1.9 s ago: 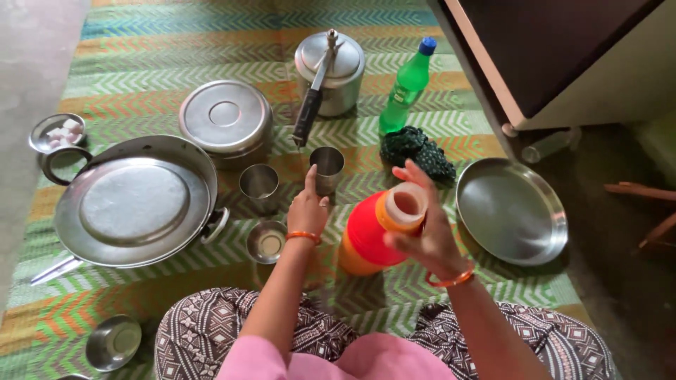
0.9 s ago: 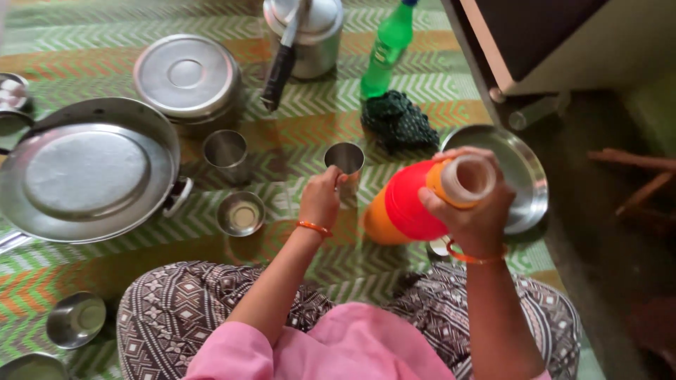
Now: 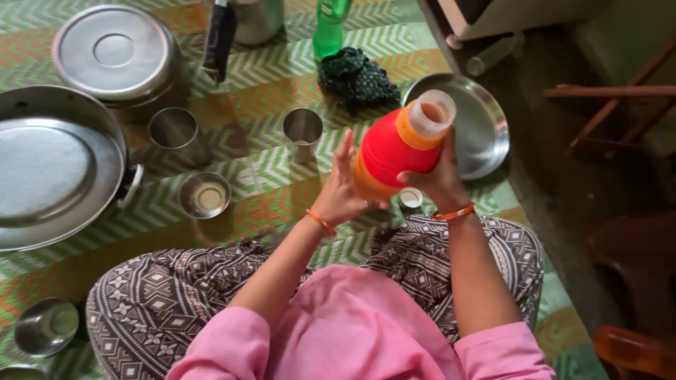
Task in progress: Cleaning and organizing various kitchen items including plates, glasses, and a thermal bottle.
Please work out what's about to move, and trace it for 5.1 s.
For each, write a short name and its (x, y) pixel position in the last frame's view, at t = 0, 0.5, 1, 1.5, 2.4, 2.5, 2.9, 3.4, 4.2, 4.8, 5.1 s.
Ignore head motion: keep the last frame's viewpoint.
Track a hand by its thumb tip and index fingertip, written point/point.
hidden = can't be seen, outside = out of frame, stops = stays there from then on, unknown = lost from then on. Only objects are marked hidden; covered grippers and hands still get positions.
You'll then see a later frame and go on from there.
orange and red thermal bottle: (396, 151) (392, 149) (378, 153) (404, 193) (390, 191) (389, 189) (387, 191) (384, 188) (388, 193) (385, 193) (384, 190)
left hand: (388, 206)/(349, 134) (388, 199)/(355, 131) (388, 202)/(342, 139) (413, 237)/(367, 173) (400, 220)/(362, 182) (400, 215)/(363, 183) (392, 209)/(369, 183) (391, 205)/(367, 184) (392, 211)/(371, 182) stops
right hand: (397, 178)/(434, 113) (381, 198)/(390, 153) (380, 197)/(387, 142) (406, 230)/(428, 158) (393, 207)/(409, 151) (391, 204)/(406, 151) (385, 199)/(397, 154) (382, 197)/(394, 151) (384, 202)/(401, 152) (380, 200)/(396, 154) (381, 197)/(399, 152)

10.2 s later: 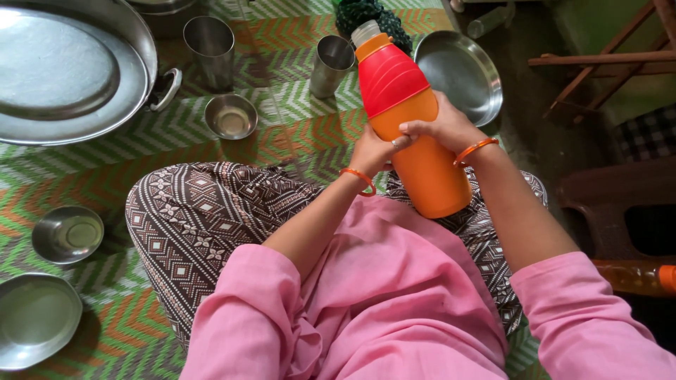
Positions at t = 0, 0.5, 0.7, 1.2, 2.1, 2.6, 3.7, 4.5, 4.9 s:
right hand: (405, 128)/(424, 91) (406, 128)/(423, 94) (406, 128)/(423, 94) (407, 127)/(422, 94) (414, 123)/(423, 88) (414, 123)/(425, 90) (410, 124)/(421, 92) (407, 125)/(410, 99) (409, 126)/(424, 94)

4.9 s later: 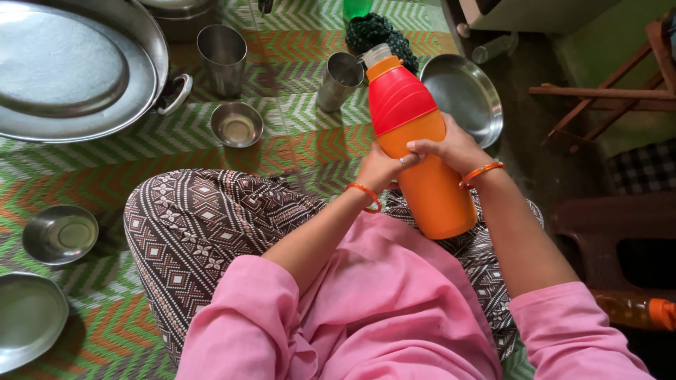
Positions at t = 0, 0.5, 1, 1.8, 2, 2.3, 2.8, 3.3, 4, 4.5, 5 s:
orange and red thermal bottle: (415, 142) (415, 144) (415, 143) (413, 141) (412, 140) (406, 127) (415, 129) (393, 123) (349, 125) stops
left hand: (418, 156)/(397, 138) (418, 157)/(397, 140) (418, 157)/(397, 140) (418, 161)/(386, 141) (418, 166)/(381, 124) (410, 172)/(379, 112) (401, 179)/(378, 104) (400, 165)/(370, 117) (366, 141)/(337, 124) (365, 135)/(347, 124) (367, 133)/(350, 126)
right hand: (413, 145)/(428, 114) (412, 146)/(421, 115) (411, 146)/(420, 115) (414, 150)/(431, 116) (411, 161)/(435, 112) (398, 173)/(421, 110) (421, 129)/(436, 76) (380, 93)/(400, 49) (290, 80)/(307, 45) stops

